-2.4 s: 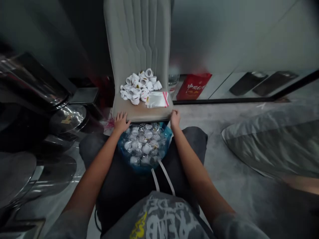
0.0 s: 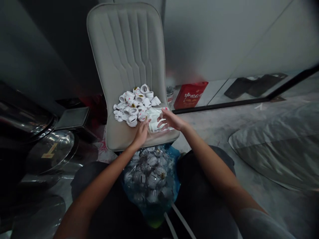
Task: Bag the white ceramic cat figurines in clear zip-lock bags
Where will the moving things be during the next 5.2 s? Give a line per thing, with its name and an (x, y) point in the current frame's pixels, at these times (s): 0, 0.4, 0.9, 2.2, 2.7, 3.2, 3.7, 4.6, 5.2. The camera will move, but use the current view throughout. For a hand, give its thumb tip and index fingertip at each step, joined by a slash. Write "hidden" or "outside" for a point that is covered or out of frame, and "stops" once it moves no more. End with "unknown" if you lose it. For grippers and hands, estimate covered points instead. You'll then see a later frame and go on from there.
clear zip-lock bag with pink strip: (159, 123) (150, 131) (147, 135) (146, 132) (138, 130) (140, 131) (142, 130) (158, 129) (155, 126)
white ceramic cat figurine: (142, 116) (142, 116) (142, 116) (142, 116) (142, 116) (142, 116) (145, 114) (165, 116) (158, 128)
left hand: (148, 121)/(151, 120) (147, 132)/(144, 125) (142, 131)/(139, 128) (140, 132)/(141, 130) (140, 139)/(140, 128) (135, 132)/(136, 129) (142, 141)/(146, 138) (153, 132)/(154, 135) (150, 126)/(152, 128)
right hand: (158, 109)/(162, 118) (150, 125)/(153, 118) (150, 133)/(149, 120) (143, 129)/(145, 126) (140, 136)/(138, 132) (144, 137)/(140, 136) (143, 118)/(144, 111) (165, 115)/(166, 112) (158, 133)/(153, 130)

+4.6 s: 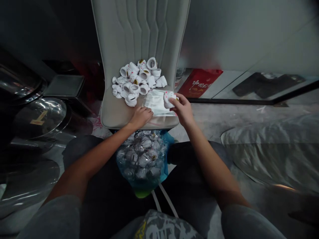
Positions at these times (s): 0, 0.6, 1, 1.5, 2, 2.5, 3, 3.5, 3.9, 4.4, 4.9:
clear zip-lock bag with pink strip: (158, 112) (156, 109) (154, 105) (155, 105) (158, 107) (161, 107) (163, 105) stops
white ceramic cat figurine: (169, 100) (158, 112) (157, 113) (165, 111) (172, 100) (183, 99) (135, 112) (119, 115) (126, 119) (134, 103) (131, 105)
left hand: (152, 115)/(152, 119) (150, 108)/(151, 110) (149, 110)/(151, 111) (150, 115)/(152, 112) (153, 115)/(156, 114) (160, 114)/(163, 108) (141, 120)/(136, 102) (123, 122)/(121, 110) (131, 125)/(129, 114) (139, 110)/(134, 101) (138, 112)/(133, 102)
right hand: (170, 98)/(170, 95) (157, 117)/(152, 113) (162, 115)/(151, 106) (166, 107)/(162, 106) (176, 97)/(174, 96) (186, 94)/(184, 96) (133, 109)/(137, 111) (116, 97)/(115, 93) (113, 92)/(111, 91) (134, 91)/(130, 83) (152, 107)/(151, 107)

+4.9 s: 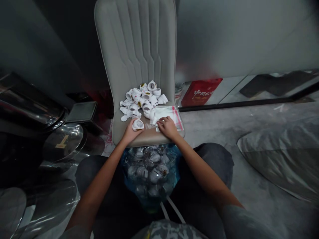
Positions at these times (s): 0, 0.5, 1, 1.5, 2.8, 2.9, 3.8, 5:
white ceramic cat figurine: (138, 125) (146, 129) (146, 127) (146, 130) (147, 130) (147, 131) (147, 131) (144, 133)
small white round plug: hidden (162, 124) (150, 121) (148, 128) (149, 129) (148, 129) (148, 128) (145, 132)
left hand: (145, 130)/(140, 121) (151, 133)/(146, 123) (153, 132)/(146, 122) (151, 132)/(147, 124) (151, 132)/(149, 125) (151, 132)/(149, 125) (150, 133)/(148, 124) (145, 138)/(149, 127)
right hand: (158, 124)/(157, 123) (162, 122)/(163, 124) (150, 123)/(149, 124) (149, 130)/(149, 131) (149, 131)/(150, 131) (149, 131)/(149, 131) (148, 130)/(148, 129) (146, 135)/(144, 134)

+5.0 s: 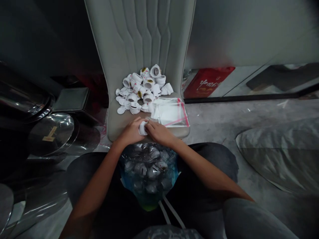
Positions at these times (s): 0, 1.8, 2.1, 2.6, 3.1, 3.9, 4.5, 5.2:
white ceramic cat figurine: (144, 128) (128, 123) stops
white ceramic cat figurine: (148, 107) (113, 107) (143, 126) (154, 129) (151, 130) (153, 131) (150, 131) (145, 129)
small white round plug: hidden hidden (152, 118) (158, 128) (153, 129) (155, 130) (152, 130) (146, 128)
left hand: (145, 133)/(149, 121) (123, 111)/(110, 99) (147, 127)/(140, 118) (157, 132)/(156, 121) (154, 132)/(152, 122) (156, 134)/(156, 123) (155, 134)/(153, 123) (149, 131)/(146, 123)
right hand: (146, 130)/(144, 128) (118, 106)/(118, 106) (150, 118)/(150, 119) (156, 131)/(156, 129) (152, 131)/(152, 130) (155, 132)/(155, 131) (152, 131)/(151, 130) (144, 130)/(144, 128)

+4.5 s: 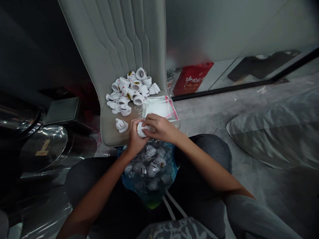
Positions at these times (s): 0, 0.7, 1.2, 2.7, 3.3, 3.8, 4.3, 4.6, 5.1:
white ceramic cat figurine: (142, 129) (138, 129) (139, 128) (137, 126) (144, 130) (146, 131) (148, 129) stops
left hand: (148, 132)/(144, 122) (141, 129)/(137, 122) (142, 128)/(137, 122) (146, 129)/(139, 121) (151, 139)/(150, 124) (150, 136)/(150, 127) (153, 132)/(150, 122) (153, 131)/(151, 123) (154, 130)/(152, 123)
right hand: (143, 129)/(142, 128) (137, 129)/(136, 128) (138, 128)/(138, 126) (137, 131)/(136, 125) (146, 130)/(145, 118) (145, 133)/(143, 127) (150, 127)/(151, 129) (154, 129)/(153, 128) (154, 130)/(151, 127)

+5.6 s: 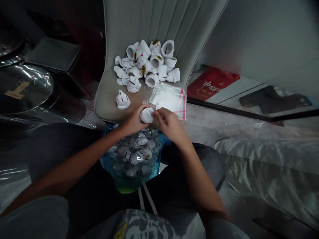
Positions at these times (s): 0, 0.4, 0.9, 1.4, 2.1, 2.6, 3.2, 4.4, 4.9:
white ceramic cat figurine: (147, 116) (144, 122) (143, 118) (141, 116) (142, 121) (141, 121) (141, 121) (140, 116) (141, 113)
small white round plug: (149, 114) (145, 121) (144, 118) (143, 116) (150, 113) (143, 121) (142, 120) (142, 116) (143, 113)
left hand: (150, 122)/(152, 108) (144, 131)/(152, 117) (148, 129)/(150, 115) (147, 127)/(149, 113) (143, 134)/(150, 119) (145, 134)/(152, 116) (144, 134)/(152, 116) (146, 126)/(146, 113) (146, 114)/(144, 105)
right hand: (153, 113)/(149, 115) (151, 124)/(145, 122) (145, 121)/(143, 118) (144, 119)/(142, 116) (150, 116)/(148, 115) (143, 122)/(143, 120) (143, 122)/(141, 120) (142, 123)/(139, 113) (146, 116)/(144, 113)

